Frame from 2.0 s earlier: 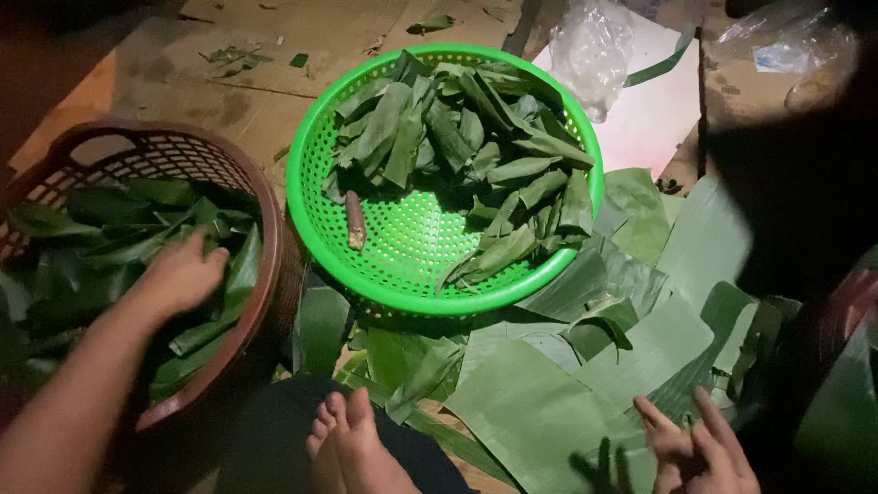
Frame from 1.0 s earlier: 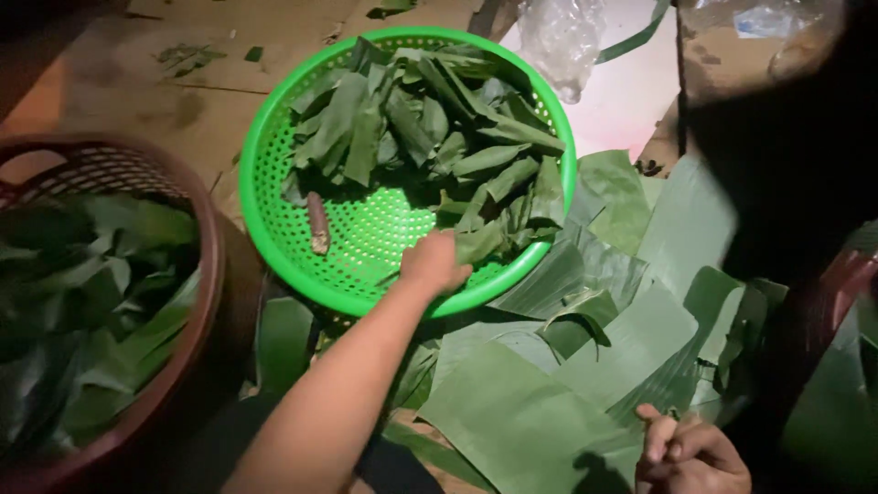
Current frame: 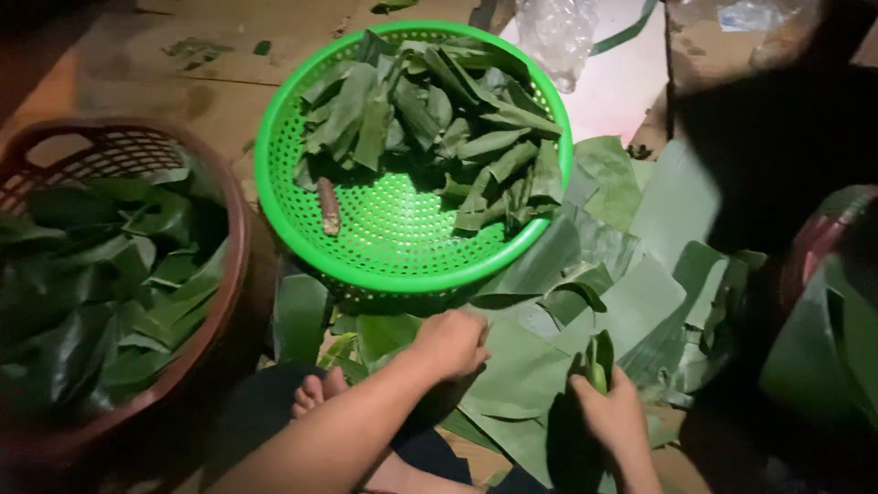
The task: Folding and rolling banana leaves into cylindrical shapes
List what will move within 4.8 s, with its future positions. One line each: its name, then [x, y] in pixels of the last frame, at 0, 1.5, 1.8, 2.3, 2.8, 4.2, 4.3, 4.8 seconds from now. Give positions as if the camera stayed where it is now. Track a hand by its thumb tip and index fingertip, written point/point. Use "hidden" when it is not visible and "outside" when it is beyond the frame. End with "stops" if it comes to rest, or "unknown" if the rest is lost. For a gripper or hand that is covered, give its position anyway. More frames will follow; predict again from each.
small rolled banana leaf bundle: [598, 368] [554, 369] [651, 421] [638, 385] [658, 372] [726, 399] [700, 377] [612, 310]
wide green banana leaf sheet: [519, 370] [423, 224] [516, 348] [509, 387] [506, 407] [518, 395] [518, 393] [534, 372]
left hand: [485, 354]/[472, 336] [416, 249]/[407, 245] [496, 332]/[509, 311] [471, 347]/[465, 338] [472, 356]/[471, 349] [476, 339]/[493, 337] [479, 339]/[494, 338] [508, 347]/[489, 331]
right hand: [577, 378]/[586, 376] [536, 382]/[557, 389] [621, 431]/[654, 443] [615, 396]/[651, 396] [626, 372]/[665, 377] [721, 440]/[711, 387] [694, 421]/[682, 402] [589, 322]/[601, 314]

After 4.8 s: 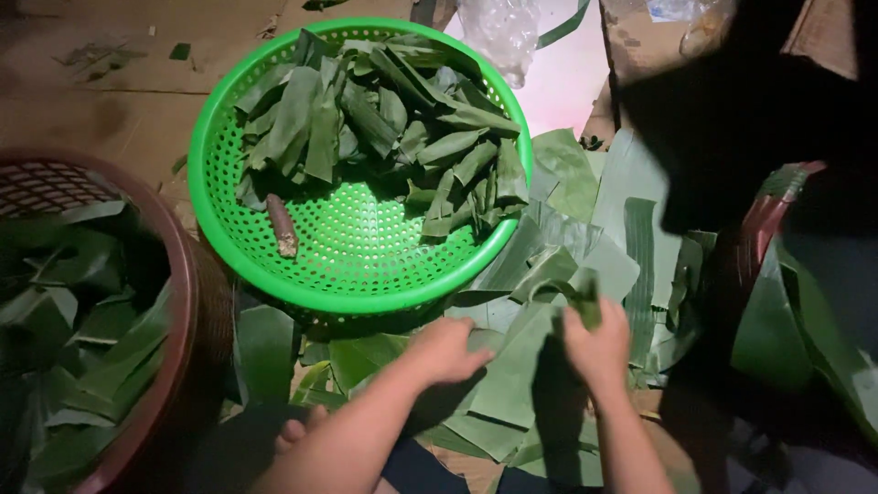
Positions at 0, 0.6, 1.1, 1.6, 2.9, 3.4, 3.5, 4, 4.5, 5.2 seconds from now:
small rolled banana leaf bundle: [584, 302] [557, 371] [555, 358] [542, 358] [514, 365] hidden hidden hidden hidden hidden
wide green banana leaf sheet: [514, 370] [510, 379] [509, 373] [512, 372] [546, 379] [505, 401] [510, 400] [513, 346] [476, 323] [424, 292]
left hand: [491, 354]/[469, 338] [501, 366]/[488, 350] [490, 361]/[483, 353] [492, 359]/[482, 348] [517, 360]/[533, 339] [520, 379]/[543, 358] [510, 379]/[528, 359] [524, 385]/[534, 361] [508, 329]/[509, 338] [448, 268]/[454, 283]
right hand: [565, 317]/[575, 308] [541, 376]/[546, 340] [531, 371]/[540, 346] [522, 368]/[543, 355] [528, 364]/[521, 371] [494, 426]/[470, 406] [498, 433]/[473, 397] [496, 413]/[507, 382] [485, 383]/[496, 338] [443, 409]/[462, 360]

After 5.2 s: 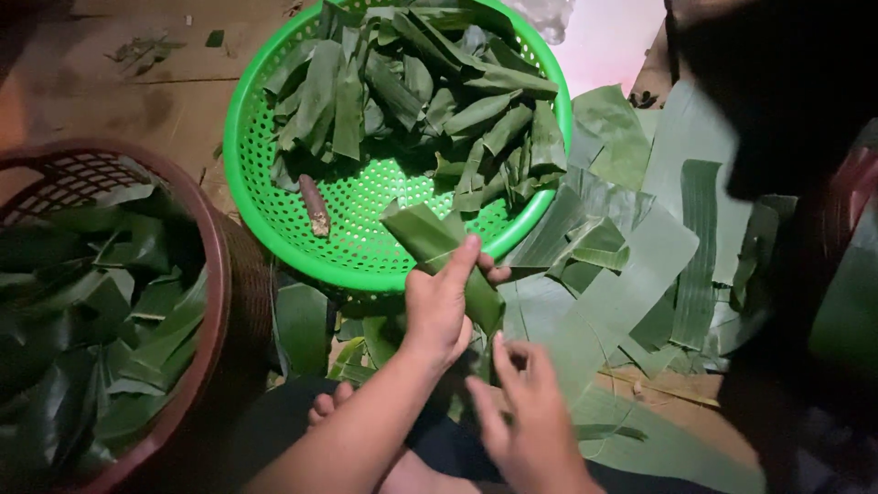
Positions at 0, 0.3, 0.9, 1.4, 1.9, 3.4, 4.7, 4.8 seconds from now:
wide green banana leaf sheet: [450, 268] [496, 301] [607, 319] [515, 315] [510, 320] [554, 351] [161, 261] [102, 256]
left hand: [474, 241]/[482, 257] [483, 241]/[507, 264] [561, 324]/[561, 322] [489, 251]/[506, 268] [479, 255]/[494, 271] [537, 290]/[548, 315] [156, 284]/[150, 247] [85, 273]/[68, 252]
right hand: [470, 387]/[490, 338] [531, 358]/[513, 364] [588, 329]/[614, 305] [521, 345]/[532, 308] [532, 350]/[537, 318] [525, 381]/[554, 293] [617, 308]/[609, 339] [636, 305]/[629, 364]

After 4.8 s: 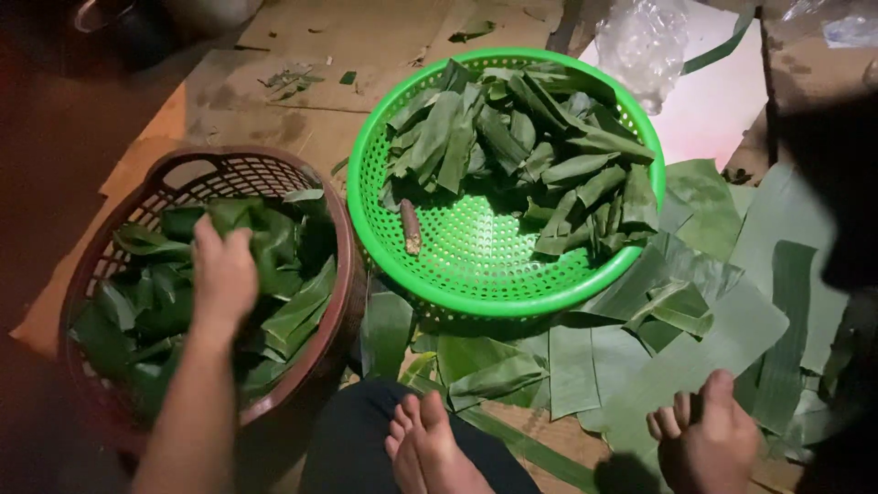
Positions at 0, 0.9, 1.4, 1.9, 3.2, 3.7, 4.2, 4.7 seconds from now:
small rolled banana leaf bundle: [557, 224] [557, 224] [558, 216] [542, 218] [808, 451] [771, 423] [777, 423] [783, 421]
pale rounded banana leaf sheet: [576, 370] [576, 370] [576, 370] [576, 370] [576, 370] [596, 363] [620, 367] [694, 328]
left hand: [241, 251]/[232, 233] [346, 169]/[323, 140] [562, 232]/[519, 215] [539, 239]/[512, 220] [564, 335]/[563, 340] [592, 374]/[556, 325] [605, 384]/[598, 325] [659, 303]/[655, 301]
right hand: [722, 368]/[709, 425] [723, 426]/[707, 384] [729, 398]/[672, 378] [661, 393]/[629, 397] [769, 412]/[768, 422] [744, 391]/[747, 395] [746, 394]/[746, 397] [762, 389]/[761, 394]

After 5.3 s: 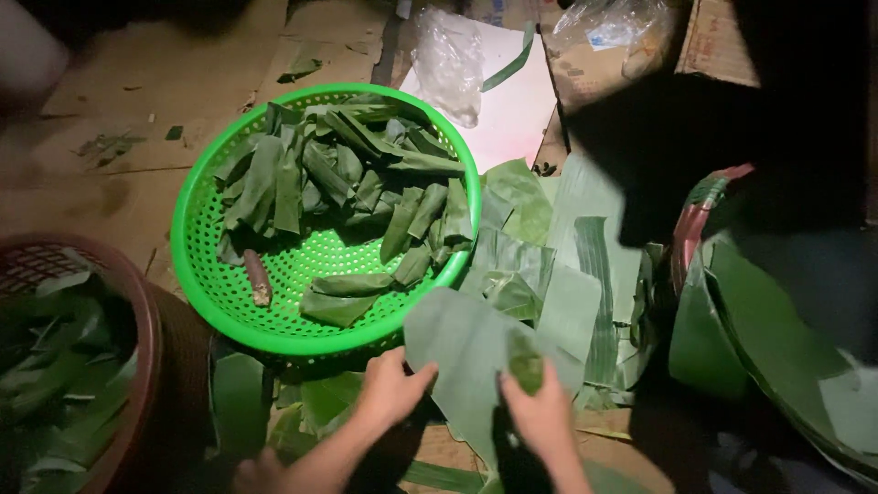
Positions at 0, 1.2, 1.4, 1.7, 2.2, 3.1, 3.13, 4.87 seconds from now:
small rolled banana leaf bundle: [524, 364] [483, 358] [504, 355] [536, 351] [597, 342] [506, 326] [506, 326] hidden
pale rounded banana leaf sheet: [473, 360] [502, 334] [477, 338] [412, 258] [519, 312] [500, 329] [500, 329] [543, 376]
left hand: [434, 366]/[426, 358] [444, 379]/[443, 376] [444, 367]/[424, 374] [389, 295]/[400, 283] [497, 286]/[496, 295] [472, 334]/[449, 329] [471, 338]/[449, 330] [479, 422]/[510, 387]
right hand: [508, 374]/[528, 360] [463, 360]/[501, 370] [494, 378]/[501, 370] [463, 378]/[494, 372] [582, 353]/[582, 356] [493, 336]/[517, 328] [493, 335]/[517, 328] outside/[537, 465]

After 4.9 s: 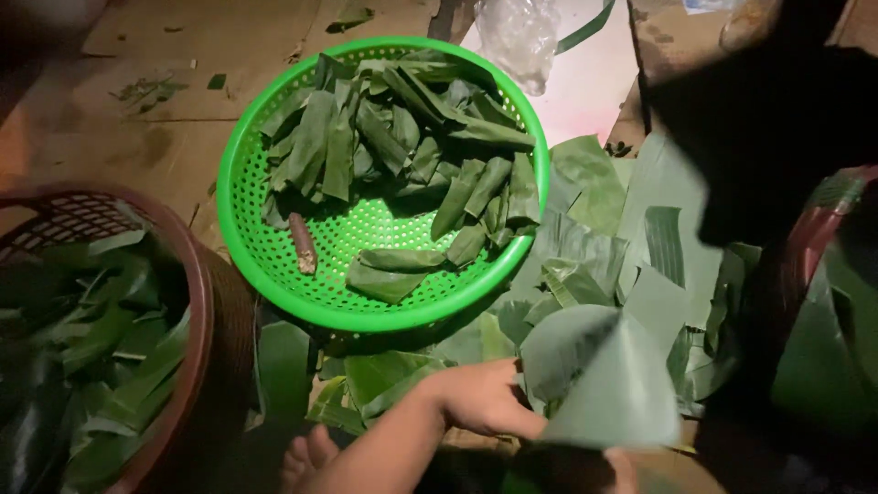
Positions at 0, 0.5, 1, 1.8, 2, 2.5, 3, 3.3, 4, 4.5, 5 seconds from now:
pale rounded banana leaf sheet: [604, 377] [492, 407] [579, 374] [549, 348] [516, 324] [489, 304] [477, 293] [498, 315] [599, 361] [594, 361] [573, 364]
left hand: [556, 433]/[586, 396] [463, 287]/[488, 272] [575, 445]/[610, 420] [586, 395]/[586, 387] [572, 355]/[565, 355] [535, 310]/[535, 317] [518, 298]/[521, 312] [509, 287]/[533, 307] [579, 376]/[578, 346] [582, 370]/[580, 345] [556, 357]/[550, 356]
right hand: outside/[574, 460] outside/[516, 469] [542, 461]/[558, 407] [533, 437]/[550, 355] [532, 407]/[539, 372] [540, 392]/[549, 401] [532, 392]/[523, 383] [562, 381]/[540, 389] [579, 359]/[604, 351] [619, 354]/[597, 349] [594, 353]/[585, 355]

